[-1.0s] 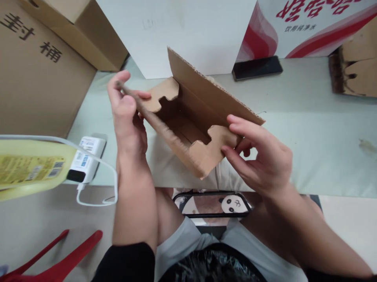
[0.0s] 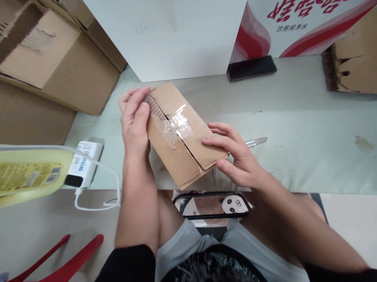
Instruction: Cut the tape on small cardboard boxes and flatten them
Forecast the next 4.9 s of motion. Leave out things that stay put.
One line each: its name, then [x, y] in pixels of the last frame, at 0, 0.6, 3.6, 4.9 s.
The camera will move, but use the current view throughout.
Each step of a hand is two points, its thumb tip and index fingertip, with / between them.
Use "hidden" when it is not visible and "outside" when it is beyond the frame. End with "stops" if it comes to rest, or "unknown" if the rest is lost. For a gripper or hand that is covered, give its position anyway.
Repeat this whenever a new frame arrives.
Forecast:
small taped cardboard box: [181, 133] [182, 134] [208, 110] [214, 134]
left hand: [148, 106]/[145, 90] [147, 104]/[151, 94] [179, 133]/[174, 141] [200, 163]/[211, 138]
right hand: [212, 166]/[199, 145] [213, 162]/[199, 142] [232, 147]/[225, 127] [231, 168]/[208, 132]

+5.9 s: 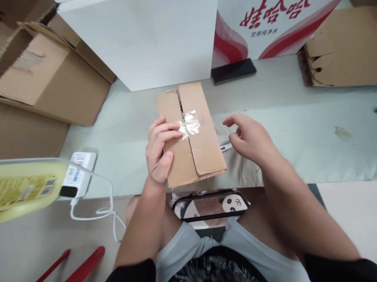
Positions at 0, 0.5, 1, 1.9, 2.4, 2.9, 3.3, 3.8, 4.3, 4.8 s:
small taped cardboard box: [190, 133] [190, 135] [201, 136] [193, 135] [195, 137] [191, 138] [191, 137] [191, 136] [192, 136] [195, 136]
silver utility knife: [227, 146] [228, 131] [282, 145] [230, 152] [232, 156] [227, 155] [228, 158] [231, 161] [251, 172] [258, 176]
left hand: [174, 152]/[183, 137] [174, 152]/[183, 137] [195, 160]/[200, 139] [192, 162]/[192, 143] stops
right hand: [232, 135]/[222, 125] [234, 134]/[231, 131] [249, 124]/[238, 137] [202, 141]/[208, 149] [206, 139]/[210, 150] [203, 140]/[209, 150] [205, 145]/[200, 144] [212, 147]/[206, 147] [222, 157]/[216, 156] [228, 158]/[221, 163]

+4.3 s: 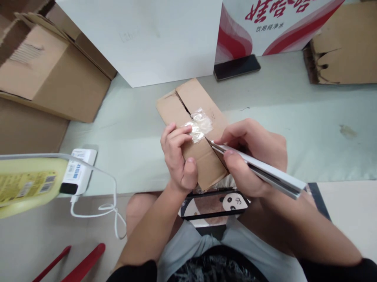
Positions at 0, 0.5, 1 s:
silver utility knife: [259, 168] [267, 173] [297, 161]
right hand: [227, 153]/[222, 152] [234, 154]/[227, 159] [257, 144]/[259, 147]

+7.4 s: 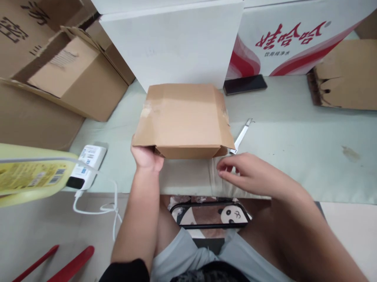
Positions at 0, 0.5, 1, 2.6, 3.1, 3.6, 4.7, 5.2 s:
small taped cardboard box: [186, 120] [200, 122] [202, 115] [211, 166] [217, 159] [205, 146] [224, 104] outside
left hand: [138, 124]/[154, 121] [148, 126]/[159, 128] [164, 131]/[160, 129] unknown
right hand: [222, 172]/[222, 178] [217, 151]/[223, 132] [231, 137]/[242, 136] [301, 149]/[254, 170] [255, 146]/[247, 138] [246, 140]/[245, 127] [244, 150]/[243, 150] outside

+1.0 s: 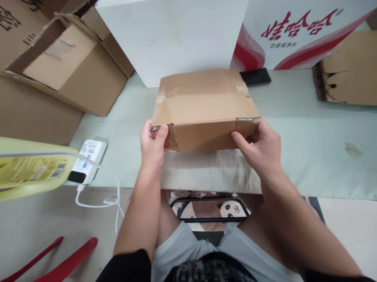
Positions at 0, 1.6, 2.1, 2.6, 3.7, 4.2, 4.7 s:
small taped cardboard box: [204, 110] [214, 161] [218, 154] [206, 142] [228, 97] outside [353, 66]
right hand: [233, 132]/[244, 132] [307, 144]/[257, 165] [258, 141]/[249, 133] [249, 135]/[248, 122] [247, 145]/[245, 145] outside [348, 107]/[356, 103]

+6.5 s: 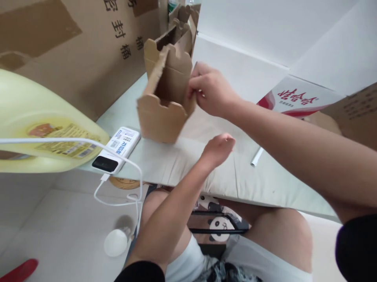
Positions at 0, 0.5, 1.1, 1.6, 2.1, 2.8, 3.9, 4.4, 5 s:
silver utility knife: [257, 156] [257, 156] [257, 156] [257, 156] [257, 156] [257, 156] [257, 156] [257, 156] [261, 148]
small taped cardboard box: [167, 96] [242, 148] [229, 165] [235, 161] [234, 163] [216, 157] [235, 127] [232, 132] [234, 134]
left hand: [234, 140]/[233, 149] [241, 149]/[229, 144] [230, 137]/[239, 120] [244, 136]/[246, 126] [246, 127]/[242, 129] [227, 131]/[231, 125] [245, 135]/[236, 151] [255, 145]/[253, 132] [265, 166]/[266, 148]
right hand: [197, 92]/[188, 100] [293, 150]/[289, 161] [323, 155]/[328, 146] [282, 167]/[302, 150] [293, 169]/[290, 159] [294, 163]/[280, 151] [287, 171]/[285, 151] [273, 175]/[275, 157] [255, 157]/[249, 156]

